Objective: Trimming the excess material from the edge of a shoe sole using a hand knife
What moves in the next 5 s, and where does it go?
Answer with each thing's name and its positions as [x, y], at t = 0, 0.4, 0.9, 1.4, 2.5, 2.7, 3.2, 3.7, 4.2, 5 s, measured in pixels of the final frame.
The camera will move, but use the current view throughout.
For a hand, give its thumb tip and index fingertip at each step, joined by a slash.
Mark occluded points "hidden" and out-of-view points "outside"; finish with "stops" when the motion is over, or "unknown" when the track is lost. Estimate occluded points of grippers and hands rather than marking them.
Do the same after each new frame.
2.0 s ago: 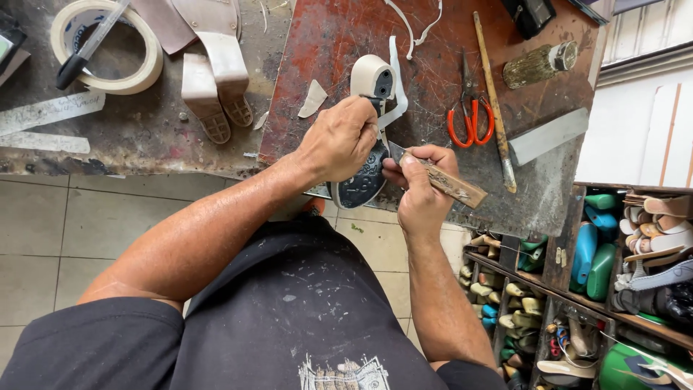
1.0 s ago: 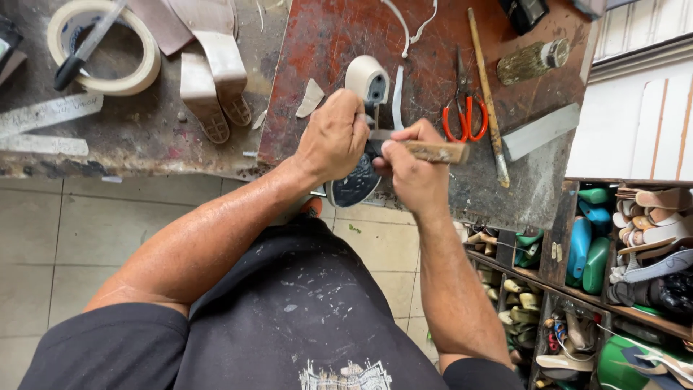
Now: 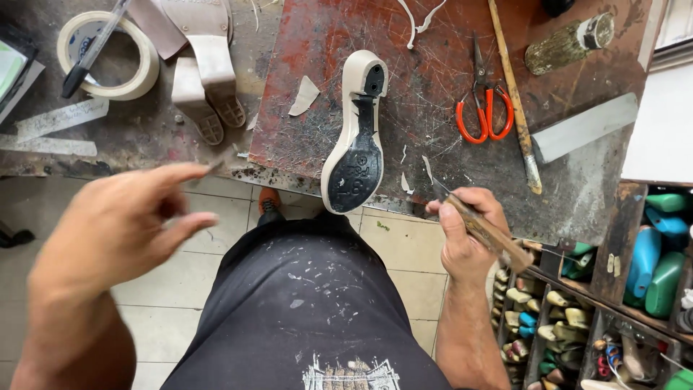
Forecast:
wooden-handled knife: [480, 225] [452, 173] [419, 143] [415, 141] [414, 139] [417, 137] [417, 131] [419, 129] [421, 132] [421, 141]
left hand: [214, 230]/[210, 171] [356, 181]/[369, 53] [356, 175]/[362, 57] stops
right hand: [448, 206]/[459, 197] [425, 169]/[427, 147] [398, 129]/[403, 120] [394, 126]/[399, 117] [390, 122]/[395, 119] [391, 121]/[396, 119] [391, 118]/[396, 118] [390, 121]/[396, 120] [390, 126]/[395, 122] [392, 135]/[396, 134]

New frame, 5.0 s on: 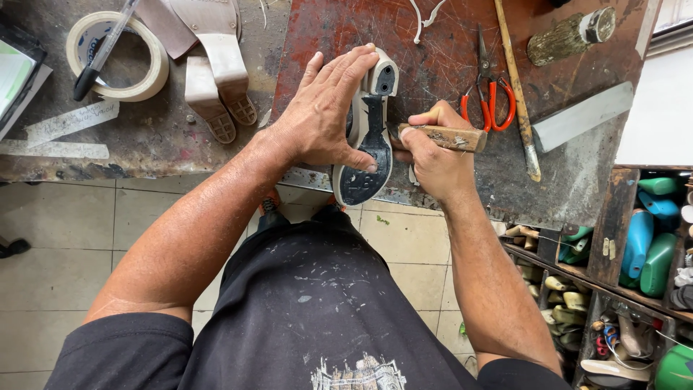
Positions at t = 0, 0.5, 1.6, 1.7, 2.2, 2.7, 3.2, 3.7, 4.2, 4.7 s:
wooden-handled knife: [436, 135] [437, 140] [437, 153] [436, 154] [434, 169] [433, 183] [443, 181] [446, 176] [457, 202] [413, 164]
beige and black heeled shoe sole: [368, 128] [368, 128] [368, 127] [367, 126] [366, 129] [366, 128] [370, 128] [374, 132] [383, 139] [381, 136]
left hand: [372, 173]/[375, 58] [371, 173]/[375, 58] [370, 173]/[378, 61] [370, 173]/[378, 61] [371, 173]/[380, 63] [372, 173]/[381, 63] [372, 175]/[381, 63] [370, 181]/[376, 65] [393, 168]/[381, 158] [390, 149]/[375, 149]
right hand: [408, 131]/[412, 130] [406, 135]/[413, 135] [406, 149]/[411, 148] [407, 150]/[411, 151] [406, 159]/[411, 161] [406, 168]/[411, 169] [417, 172]/[423, 171] [426, 168]/[429, 162] [428, 200]/[436, 201] [380, 176]/[398, 172]

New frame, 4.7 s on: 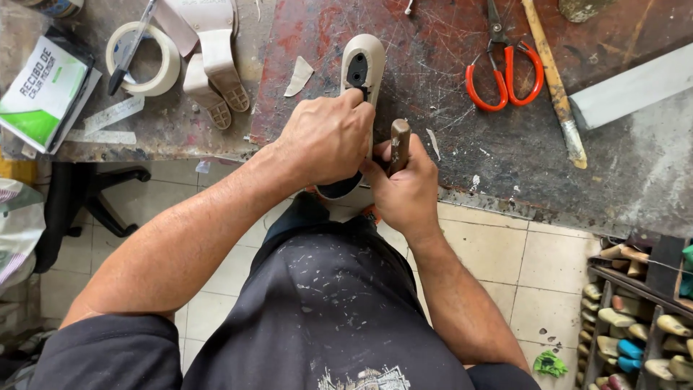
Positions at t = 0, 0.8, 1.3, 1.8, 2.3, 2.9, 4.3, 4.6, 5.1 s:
wooden-handled knife: [398, 148] [433, 157] [413, 147] [424, 148] [420, 135] [403, 140] [414, 128] [409, 125] [428, 109]
beige and black heeled shoe sole: [355, 117] [333, 113] [342, 113] [346, 116] [346, 115] [349, 118] [339, 114] [341, 114] [345, 115]
left hand: [368, 131]/[355, 133] [339, 147]/[326, 58] [348, 172]/[347, 58] [349, 173]/[350, 67] [349, 175]/[349, 65] [359, 123]/[352, 123] [339, 160]/[347, 47] [342, 161]/[346, 47] [346, 164]/[351, 49]
right hand: [363, 162]/[381, 158] [455, 141]/[427, 144] [385, 132]/[404, 131] [399, 132]/[415, 133] [402, 122]/[412, 126] [351, 150]/[380, 149] [383, 115]/[397, 110] [380, 108]/[396, 104] [393, 99]/[408, 95]

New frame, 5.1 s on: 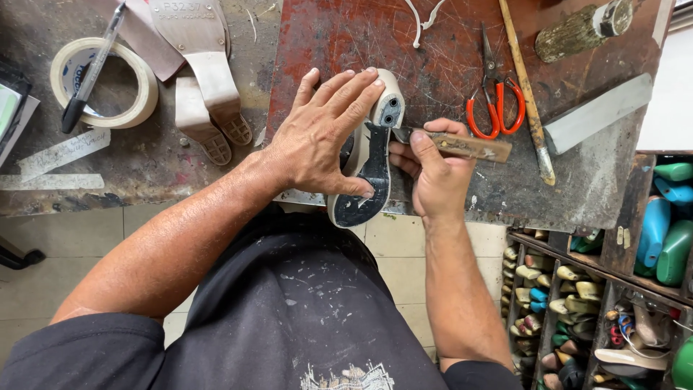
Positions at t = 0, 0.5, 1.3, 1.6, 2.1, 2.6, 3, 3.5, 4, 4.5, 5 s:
wooden-handled knife: [452, 144] [452, 122] [453, 135] [450, 131] [451, 132] [464, 183] [404, 212] [377, 182] stops
small white sliver of trim: hidden hidden hidden [378, 123] [392, 138] [317, 111] [370, 96] [430, 78] [426, 68] [427, 67] [426, 73]
left hand: [373, 196]/[378, 85] [375, 197]/[379, 83] [373, 197]/[378, 83] [387, 133]/[384, 80] [391, 129]/[384, 88] [308, 115]/[323, 105] [353, 68]/[364, 65] [430, 66]/[420, 80] [425, 60]/[424, 75] [425, 62]/[418, 78] [424, 63]/[418, 77]
right hand: [416, 133]/[431, 129] [419, 121]/[429, 116] [421, 128]/[432, 124] [419, 127]/[432, 120] [417, 133]/[427, 125] [438, 175]/[442, 173] [383, 195]/[382, 187] [362, 162]/[374, 156] stops

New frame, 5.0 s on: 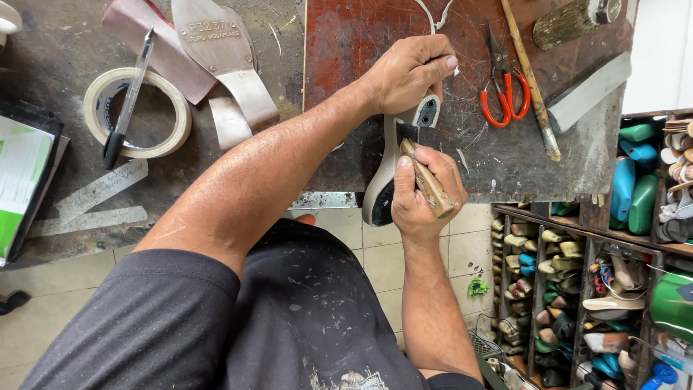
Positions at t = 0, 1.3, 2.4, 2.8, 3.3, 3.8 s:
wooden-handled knife: [424, 174] [429, 171] [434, 185] [434, 188] [436, 191] [437, 194]
left hand: [455, 63]/[448, 76] [451, 63]/[443, 78] [451, 61]/[450, 72] [450, 59]/[447, 72] [449, 56]/[440, 68] [448, 54]/[438, 64]
right hand: [409, 159]/[419, 152] [409, 155]/[421, 152] [410, 169]/[420, 166] [411, 174]/[419, 170] [413, 177]/[422, 174] [414, 179]/[422, 176]

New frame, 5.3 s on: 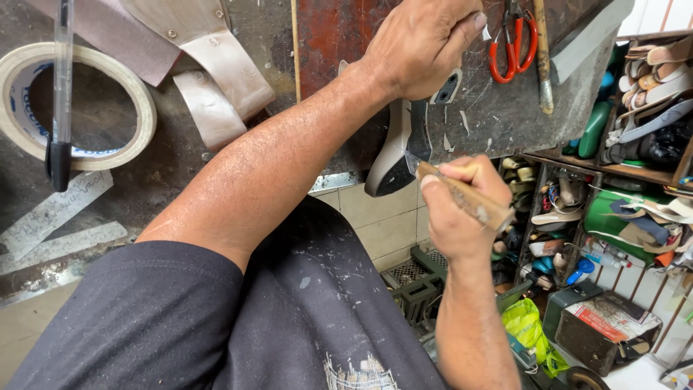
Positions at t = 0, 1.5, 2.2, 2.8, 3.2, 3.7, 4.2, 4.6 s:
wooden-handled knife: [457, 193] [452, 169] [447, 163] [543, 189] [519, 202] [545, 230] [521, 163] [520, 142]
beige and black heeled shoe sole: [408, 121] [408, 129] [410, 130] [425, 152] [423, 133] [478, 135] [568, 99] [583, 104]
left hand: [479, 19]/[463, 32] [478, 25]/[462, 40] [483, 26]/[463, 44] [489, 44]/[464, 15] [402, 200]/[426, 157] [429, 164]/[507, 103] [560, 112]/[643, 66] [648, 96]/outside
right hand: [434, 173]/[443, 175] [435, 154]/[446, 146] [431, 148]/[443, 146] [532, 178]/[539, 166] [515, 193]/[527, 189] [532, 225]/[542, 211] [499, 159]/[508, 147] [497, 141]/[507, 133]

